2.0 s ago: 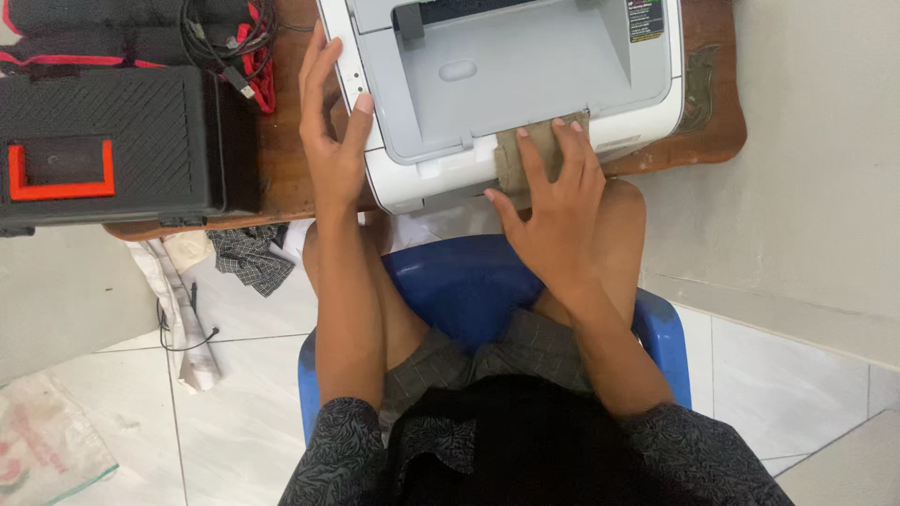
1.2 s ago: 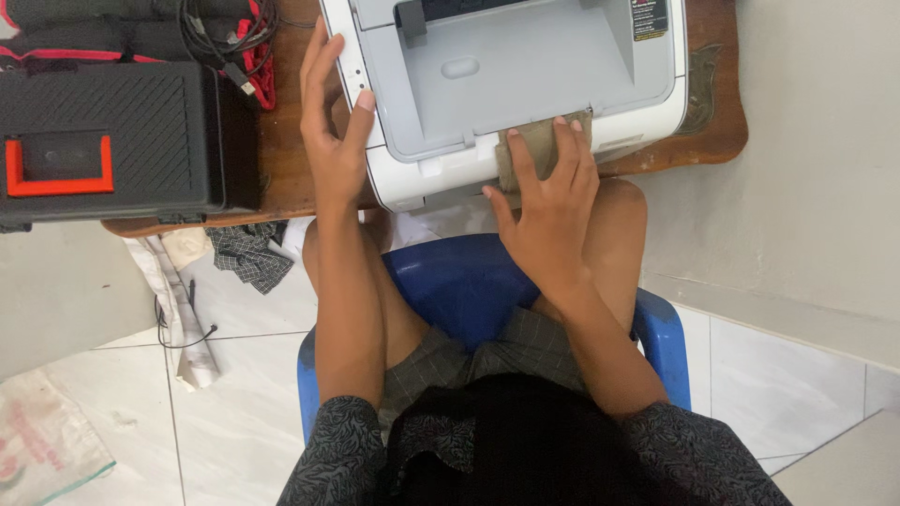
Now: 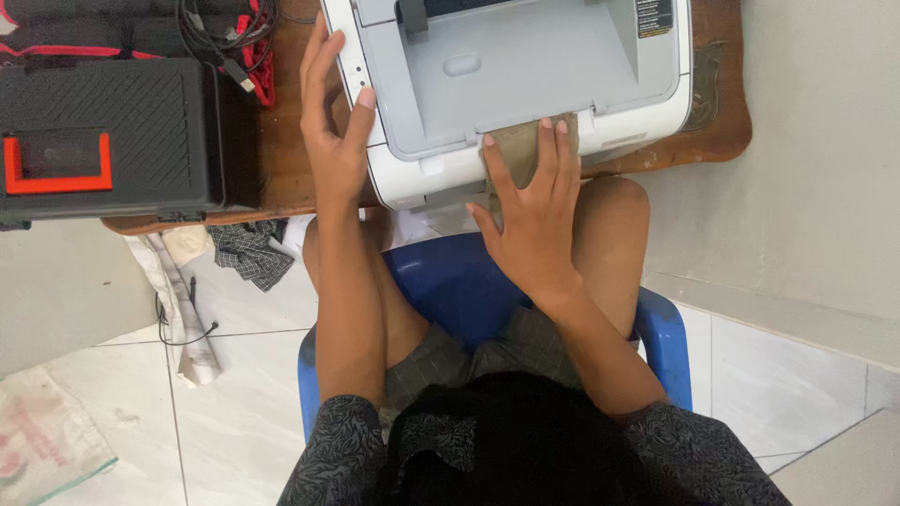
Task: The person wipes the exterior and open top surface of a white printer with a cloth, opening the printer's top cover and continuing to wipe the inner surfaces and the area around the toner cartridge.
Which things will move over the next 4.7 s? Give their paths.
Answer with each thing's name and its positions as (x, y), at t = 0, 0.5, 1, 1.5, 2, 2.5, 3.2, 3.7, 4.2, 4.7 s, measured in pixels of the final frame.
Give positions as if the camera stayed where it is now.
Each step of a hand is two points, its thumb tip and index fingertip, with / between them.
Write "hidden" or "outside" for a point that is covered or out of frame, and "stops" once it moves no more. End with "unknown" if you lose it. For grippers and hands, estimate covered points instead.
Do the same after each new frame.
olive-brown cloth: (529, 155) (530, 154) (527, 154) (525, 155) (529, 153) (533, 159) (534, 153) (520, 155) (555, 144) (552, 149)
right hand: (469, 203)/(484, 140) (479, 192)/(486, 137) (471, 200)/(483, 140) (473, 196)/(486, 141) (494, 189)/(518, 136) (505, 181)/(519, 137) (504, 182)/(523, 133) (491, 187)/(512, 133) (520, 175)/(547, 122) (520, 174)/(546, 123)

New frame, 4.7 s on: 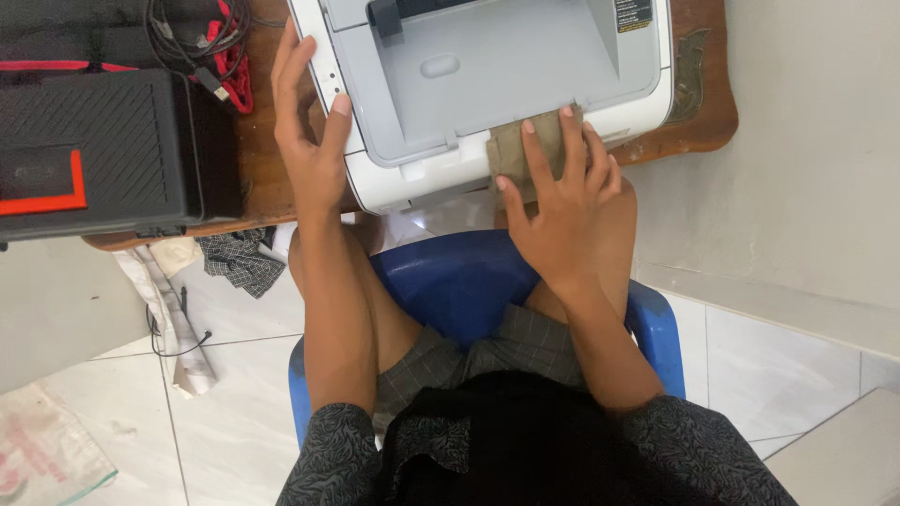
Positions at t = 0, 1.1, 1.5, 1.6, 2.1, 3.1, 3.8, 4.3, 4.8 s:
right hand: (504, 178)/(527, 125) (495, 195)/(531, 138) (479, 186)/(528, 127) (472, 187)/(526, 126) (492, 191)/(527, 129) (493, 195)/(528, 134) (498, 190)/(536, 129) stops

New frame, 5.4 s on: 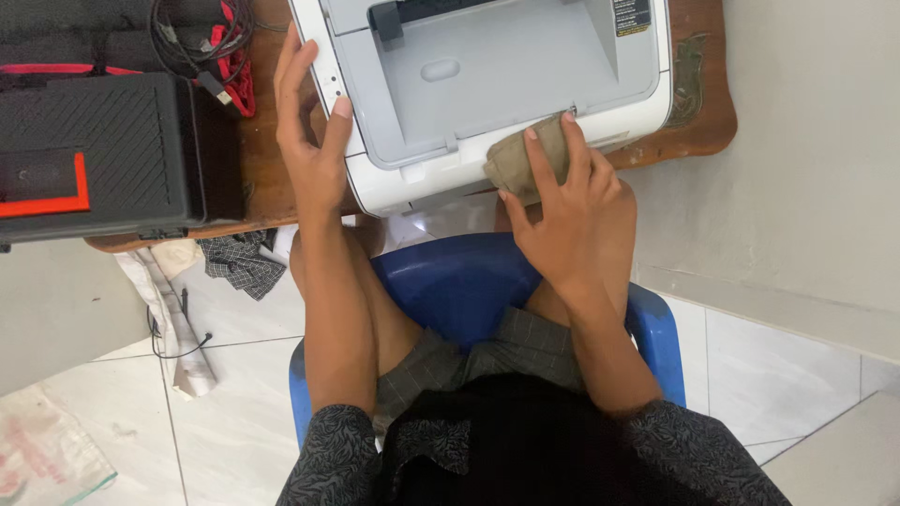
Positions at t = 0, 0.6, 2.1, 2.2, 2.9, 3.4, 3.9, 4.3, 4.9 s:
olive-brown cloth: (532, 157) (527, 160) (527, 164) (526, 163) (527, 164) (540, 170) (537, 169) (504, 164) (481, 157)
right hand: (507, 195)/(529, 136) (501, 194)/(523, 133) (504, 200)/(527, 136) (503, 199)/(526, 134) (503, 201)/(528, 133) (511, 201)/(545, 147) (499, 195)/(548, 140) (478, 183)/(487, 149) (448, 167)/(437, 141)

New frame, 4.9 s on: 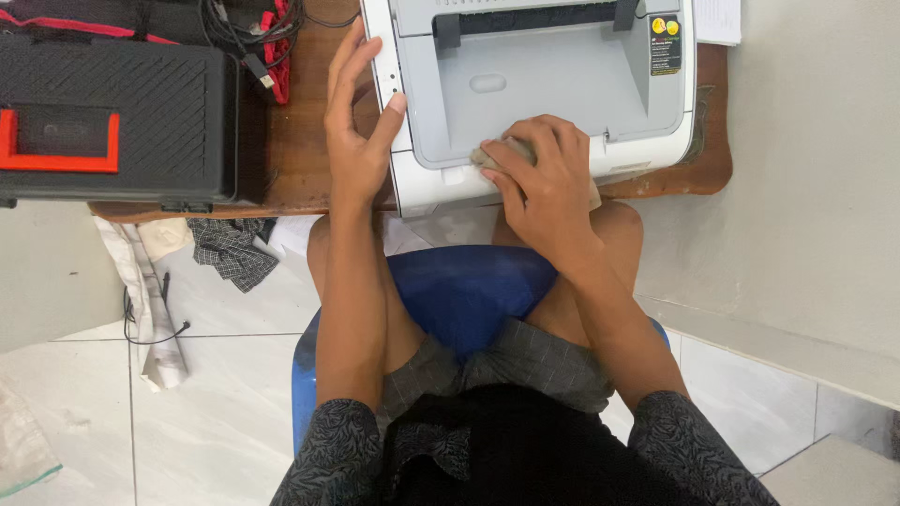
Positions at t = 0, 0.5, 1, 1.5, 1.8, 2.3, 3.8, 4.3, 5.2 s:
olive-brown cloth: (523, 166) (586, 166) (586, 167) (583, 178) (552, 174) (519, 152) hidden (524, 194) (489, 222)
right hand: (489, 171)/(485, 145) (505, 154)/(488, 147) (507, 162)/(490, 155) (496, 173)/(491, 165) (481, 164)/(467, 157) (506, 164)/(493, 150) (499, 188)/(492, 170) (510, 145)/(499, 131) (499, 184)/(493, 170)

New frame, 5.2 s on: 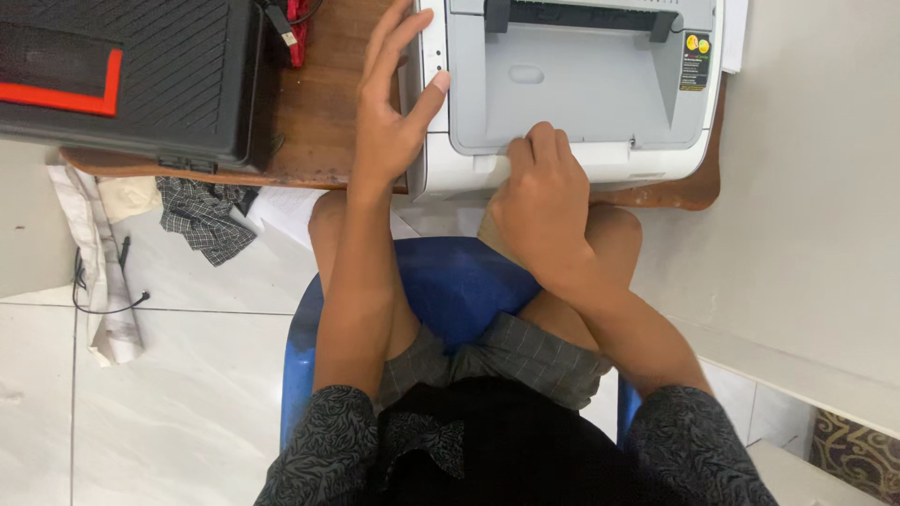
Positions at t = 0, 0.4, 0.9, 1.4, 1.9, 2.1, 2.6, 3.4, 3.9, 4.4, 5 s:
olive-brown cloth: (506, 218) (461, 217) (452, 211) (562, 199) (592, 140) (586, 142) (536, 162) (514, 159) (512, 164) (508, 172) (507, 175)
left hand: (443, 82)/(424, 19) (437, 75)/(422, 20) (416, 67)/(419, 17) (436, 75)/(426, 16) (427, 74)/(422, 21) (418, 73)/(420, 28) (392, 67)/(419, 26) stops
right hand: (519, 180)/(516, 166) (474, 169)/(463, 154) (462, 149)/(457, 143) (575, 152)/(592, 127) (572, 87)/(600, 62) (567, 103)/(573, 96) (484, 191)/(500, 153) (478, 187)/(473, 167) (476, 192)/(478, 163) (471, 201)/(473, 167) (474, 204)/(476, 170)

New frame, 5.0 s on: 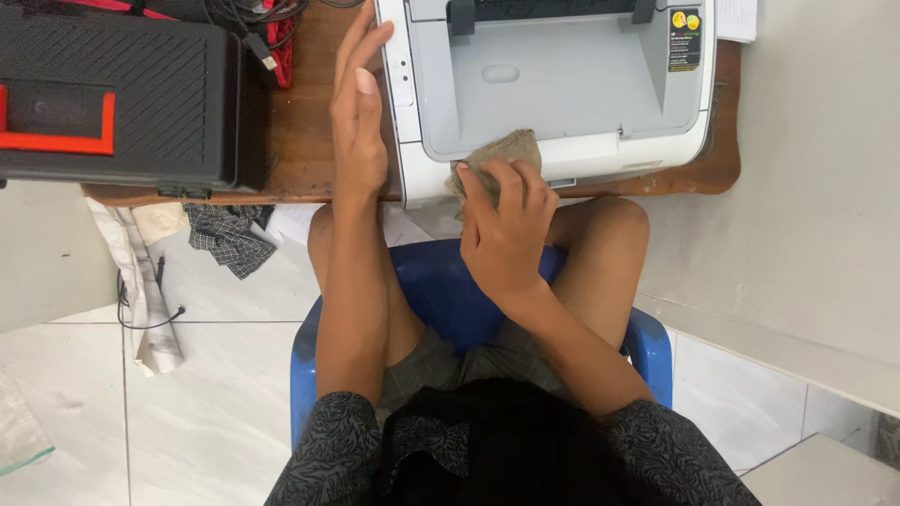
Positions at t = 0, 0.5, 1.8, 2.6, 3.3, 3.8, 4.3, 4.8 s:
olive-brown cloth: (495, 169) (486, 182) (473, 195) (474, 196) (494, 165) stops
grey printer top cover: (555, 69) (555, 69) (555, 69) (555, 69) (567, 47) stops
left hand: (363, 78)/(390, 29) (363, 80)/(390, 29) (364, 80)/(389, 27) (464, 163)/(408, 26) (470, 140)/(426, 62) stops
right hand: (465, 201)/(461, 166) (448, 214)/(463, 167) (448, 207)/(458, 158) (456, 210)/(465, 157) (461, 190)/(454, 149) (469, 199)/(452, 156) (475, 204)/(456, 156) (462, 214)/(466, 157)

